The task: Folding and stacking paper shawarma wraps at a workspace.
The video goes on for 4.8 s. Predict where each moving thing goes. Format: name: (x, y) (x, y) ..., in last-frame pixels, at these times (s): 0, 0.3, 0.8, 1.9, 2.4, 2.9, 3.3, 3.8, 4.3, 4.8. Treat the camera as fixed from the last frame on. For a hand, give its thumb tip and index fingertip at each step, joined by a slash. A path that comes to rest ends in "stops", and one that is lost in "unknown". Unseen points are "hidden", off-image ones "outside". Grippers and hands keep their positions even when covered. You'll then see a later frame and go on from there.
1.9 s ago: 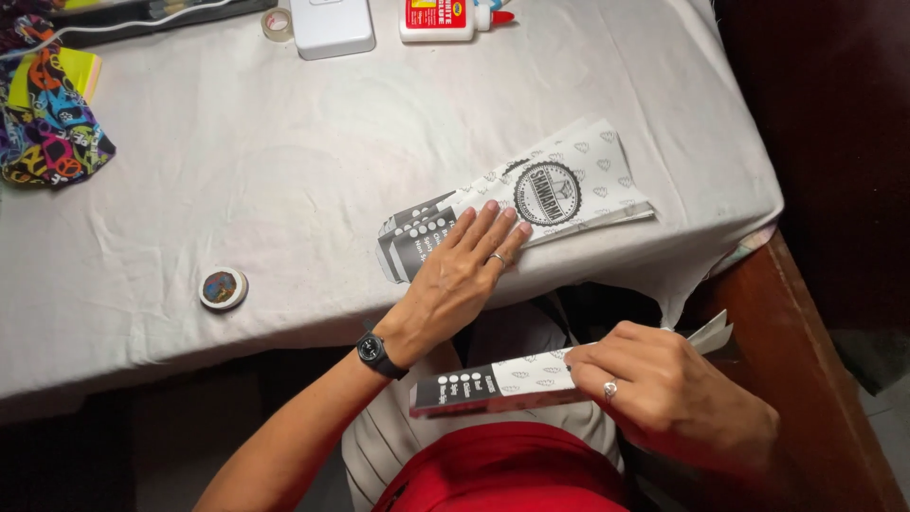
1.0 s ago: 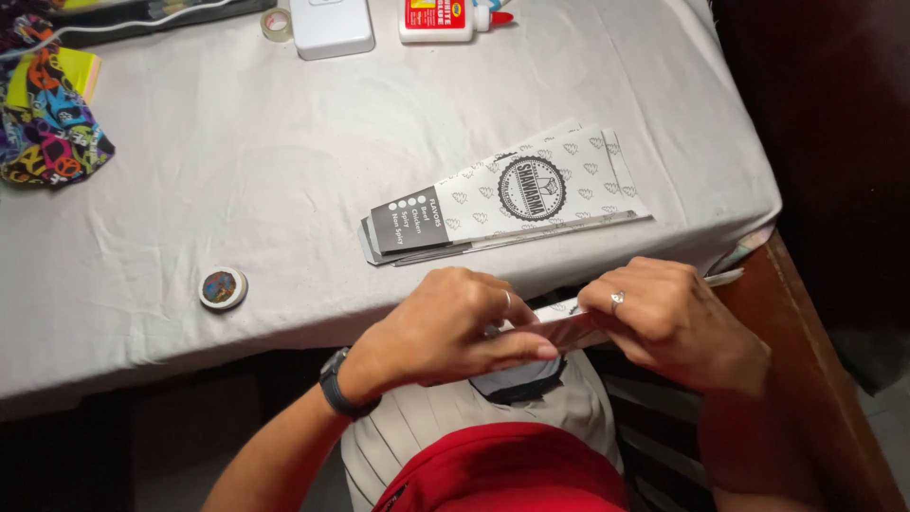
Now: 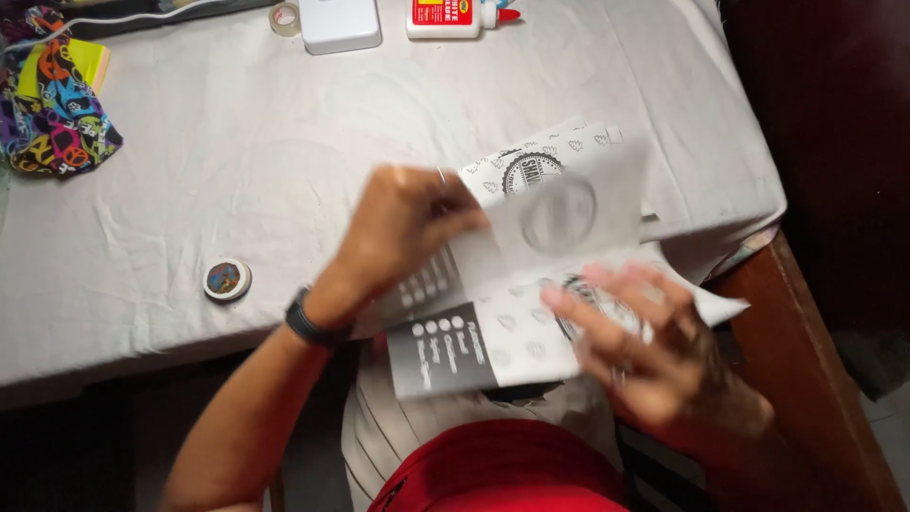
bunch of printed shawarma wrappers: (547, 327) (558, 427) (549, 393) (532, 312) (537, 297) (530, 317) (542, 387) (545, 409) (541, 305) (528, 332)
printed shawarma wrapper: (512, 235) (512, 171) (511, 178) (505, 187) (505, 187) (505, 187) hidden hidden hidden hidden
left hand: (484, 222)/(475, 219) (453, 131)/(433, 132) (503, 218)/(485, 217) (515, 319)/(504, 319) (516, 284)/(496, 273) (514, 306)/(503, 301) (460, 140)/(451, 140) (481, 210)/(461, 217) (522, 309)/(508, 315) (528, 317)/(519, 314)
right hand: (568, 349)/(584, 352) (604, 470)/(600, 455) (575, 392)/(592, 403) (546, 324)/(545, 307) (562, 323)/(566, 319) (561, 305)/(567, 305) (577, 460)/(591, 452) (565, 386)/(571, 390) (554, 294)/(569, 310) (555, 301)/(554, 295)

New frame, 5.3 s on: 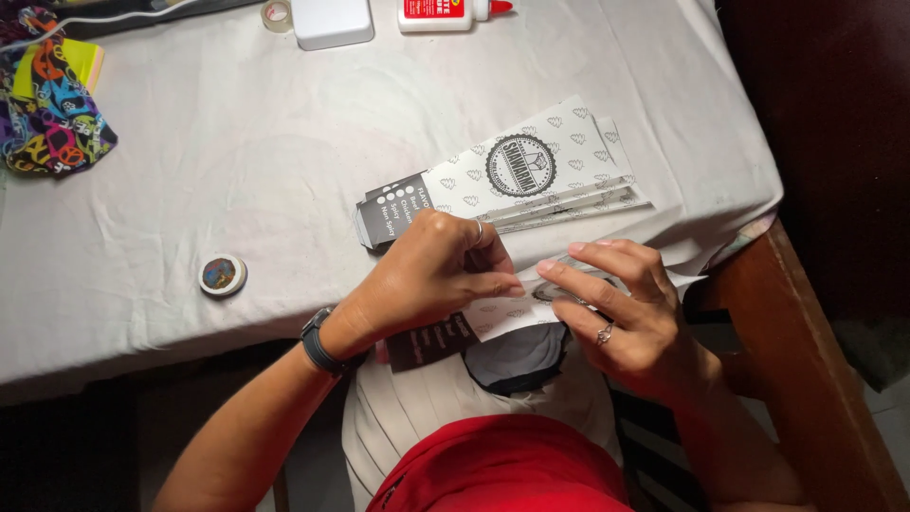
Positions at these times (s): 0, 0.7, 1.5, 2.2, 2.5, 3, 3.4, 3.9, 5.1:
stack of folded shawarma wrappers: (505, 193) (505, 193) (505, 193) (505, 193) (505, 193) (505, 193) (505, 193) (497, 180) (499, 175)
bunch of printed shawarma wrappers: (526, 307) (518, 418) (525, 325) (550, 367) (542, 368) (533, 310) (534, 199) (501, 159) hidden
printed shawarma wrapper: hidden (501, 149) (493, 172) hidden hidden hidden hidden hidden hidden
printed shawarma wrapper: hidden hidden hidden (503, 146) (498, 164) (489, 168) hidden hidden hidden
left hand: (521, 287)/(501, 279) (459, 110)/(447, 100) (512, 324)/(501, 327) (449, 118)/(439, 137) (494, 206)/(462, 206) (500, 297)/(506, 310) (481, 155)/(486, 167) (481, 251)/(462, 121) (470, 218)/(463, 166)
right hand: (552, 305)/(556, 314) (550, 455)/(566, 457) (548, 314)/(553, 326) (566, 399)/(575, 395) (571, 330)/(574, 343) (548, 296)/(558, 298) (665, 155)/(617, 142) (552, 235)/(505, 118) (508, 234)/(496, 205)

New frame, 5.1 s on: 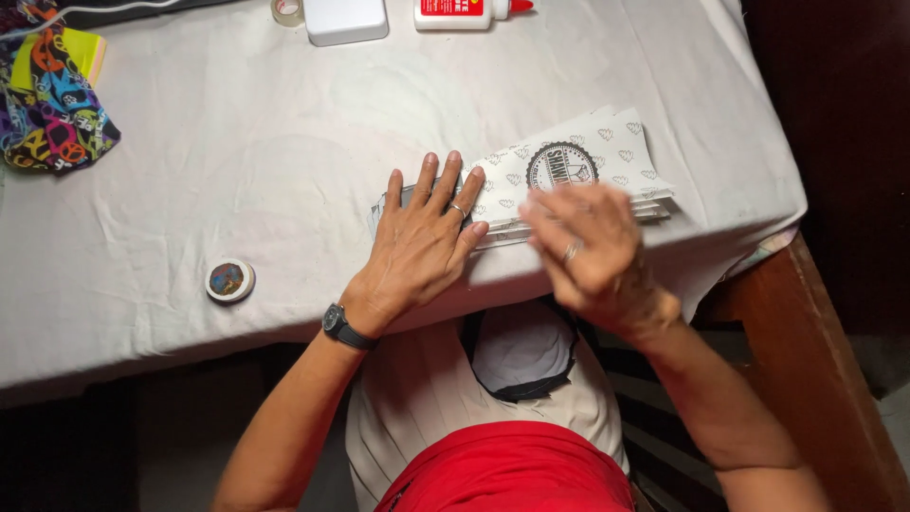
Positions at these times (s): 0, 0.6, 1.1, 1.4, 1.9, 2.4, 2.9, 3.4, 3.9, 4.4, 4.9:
stack of folded shawarma wrappers: (523, 185) (522, 188) (526, 189) (525, 187) (526, 184) (525, 184) (526, 188) (515, 187) (513, 188) (547, 185) (524, 187)
left hand: (486, 225)/(479, 171) (495, 241)/(482, 175) (470, 228)/(465, 179) (465, 235)/(467, 183) (468, 244)/(482, 193) (475, 251)/(495, 209) (477, 246)/(489, 185) (495, 206)/(474, 150) (472, 229)/(403, 154) outside outside
right hand: (527, 244)/(515, 214) (555, 266)/(562, 230) (610, 233)/(609, 221) (506, 265)/(511, 235) (512, 271)/(520, 235) (502, 276)/(515, 212) (669, 188)/(677, 163) (505, 206)/(489, 158) (549, 205)/(581, 113) (661, 134)/(640, 113) (565, 199)/(572, 121)

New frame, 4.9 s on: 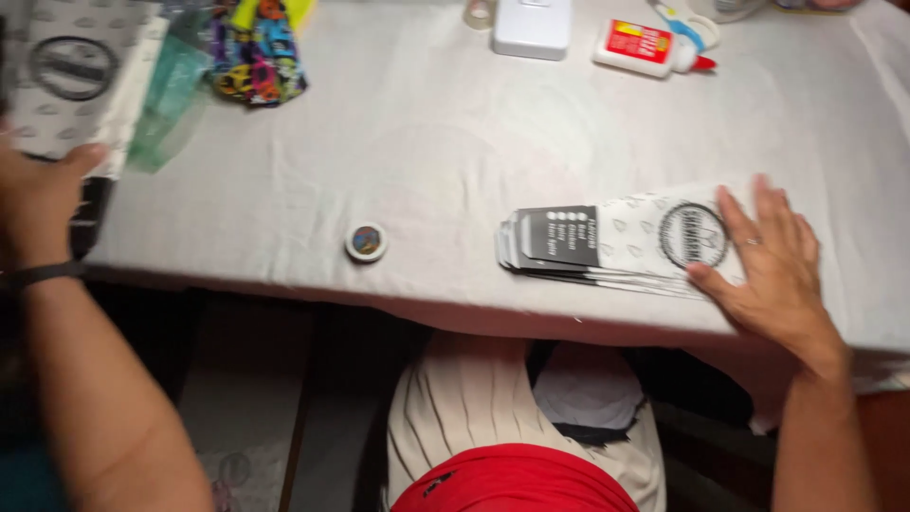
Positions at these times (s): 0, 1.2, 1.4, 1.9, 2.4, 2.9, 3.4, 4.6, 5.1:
stack of folded shawarma wrappers: (654, 245) hidden hidden (676, 257) stops
bunch of printed shawarma wrappers: (68, 100) (616, 231) (626, 233) (620, 233) (608, 271) (520, 262) (467, 224) (559, 251) (589, 280)
printed shawarma wrapper: hidden hidden hidden hidden hidden (705, 260) (707, 227) (723, 210) (723, 210)
left hand: (102, 151)/(57, 144) (554, 303)/(539, 246) (556, 279)/(549, 261) (563, 237)/(556, 225) (540, 269)/(564, 220) (447, 260)/(514, 241) (408, 284)/(442, 193) (464, 288)/(492, 242) (520, 258)/(518, 251)
right hand: (690, 269)/(718, 194) (700, 236)/(725, 203) (710, 243)/(728, 207) (722, 230)/(786, 186) (733, 235)/(751, 229) (818, 225)/(843, 214) (796, 237)/(777, 226) (657, 234)/(673, 211) (690, 245)/(700, 225)

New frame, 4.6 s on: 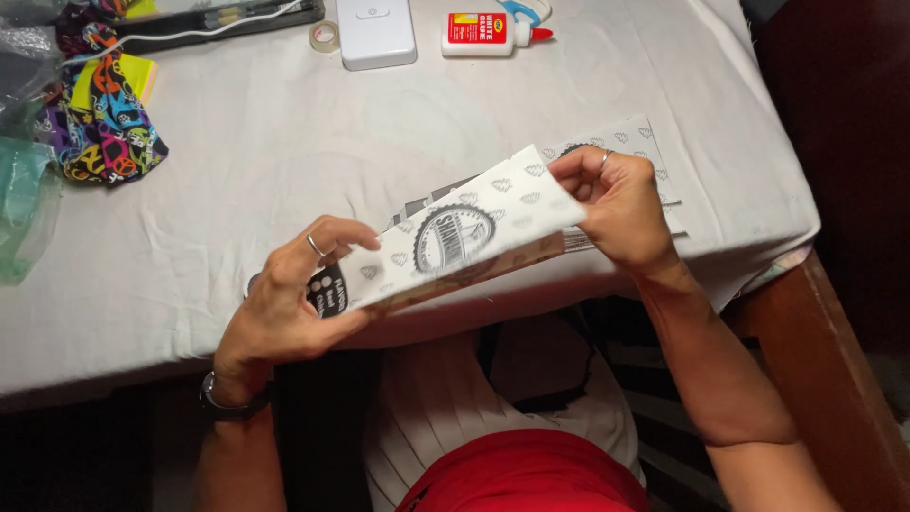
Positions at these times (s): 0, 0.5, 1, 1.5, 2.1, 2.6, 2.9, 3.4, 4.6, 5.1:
bunch of printed shawarma wrappers: (444, 245) (477, 263) (517, 280) (570, 435) (544, 316) (533, 327) (534, 367) (561, 398) (535, 393) (544, 378)
printed shawarma wrapper: hidden hidden (507, 205) (526, 175) (524, 192) (524, 192) hidden hidden hidden hidden
printed shawarma wrapper: hidden hidden hidden hidden hidden hidden (496, 189) (527, 189) hidden hidden
printed shawarma wrapper: hidden hidden hidden hidden hidden hidden hidden hidden (517, 162) (511, 186)
left hand: (367, 307)/(377, 255) (418, 261)/(416, 255) (467, 226)/(453, 219) (479, 174)/(467, 195) (517, 308)/(509, 316) (528, 309)/(512, 299) (459, 138)/(440, 133) (514, 227)/(483, 224) (462, 125)/(451, 123) (541, 268)/(499, 275)
right hand: (538, 201)/(544, 176) (555, 205)/(554, 185) (532, 278)/(531, 289) (616, 483)/(608, 452) (555, 309)/(555, 298) (559, 290)/(567, 291) (559, 431)/(561, 415) (576, 392)/(587, 403) (567, 456)/(574, 447) (578, 356)/(590, 373)

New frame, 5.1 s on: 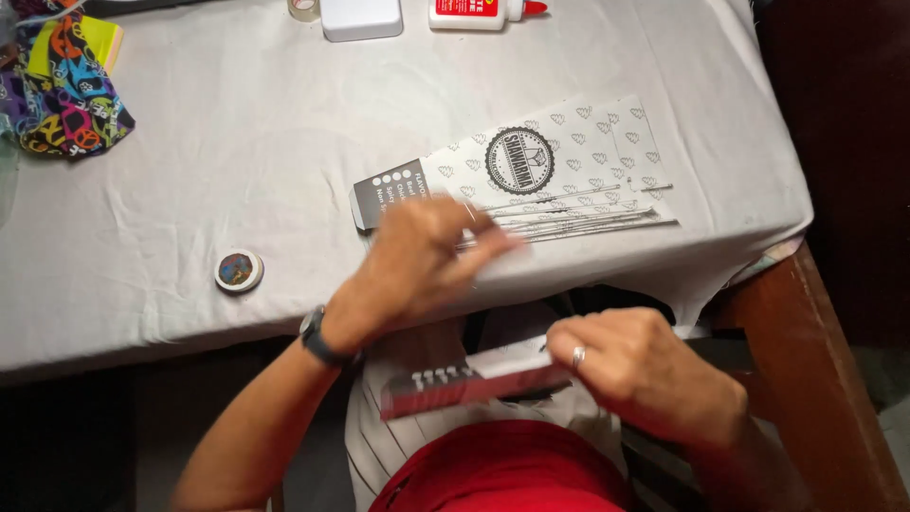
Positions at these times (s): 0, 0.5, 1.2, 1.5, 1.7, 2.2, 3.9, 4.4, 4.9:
stack of folded shawarma wrappers: (526, 206) (526, 206) (526, 206) (526, 206) (526, 206) (507, 187) (519, 201) (513, 207) (521, 202)
bunch of printed shawarma wrappers: (526, 370) (517, 326) (514, 401) (556, 399) (586, 276) (512, 182) hidden hidden hidden
printed shawarma wrapper: hidden hidden (499, 145) (511, 171) (509, 174) hidden hidden hidden hidden
bunch of printed shawarma wrappers: hidden hidden hidden hidden hidden hidden outside outside (31, 235)
left hand: (525, 256)/(482, 263) (513, 309)/(503, 308) (456, 114)/(428, 105) (491, 210)/(462, 205) (456, 183)/(450, 177) (433, 219)/(413, 141) outside (66, 252)/outside outside
right hand: (562, 348)/(573, 366) (537, 299)/(534, 300) (565, 476)/(568, 463) (601, 390)/(588, 370) (639, 236)/(619, 229) (522, 246)/(515, 167) (650, 195)/(644, 128) (641, 203)/(630, 136) (660, 175)/(659, 133)

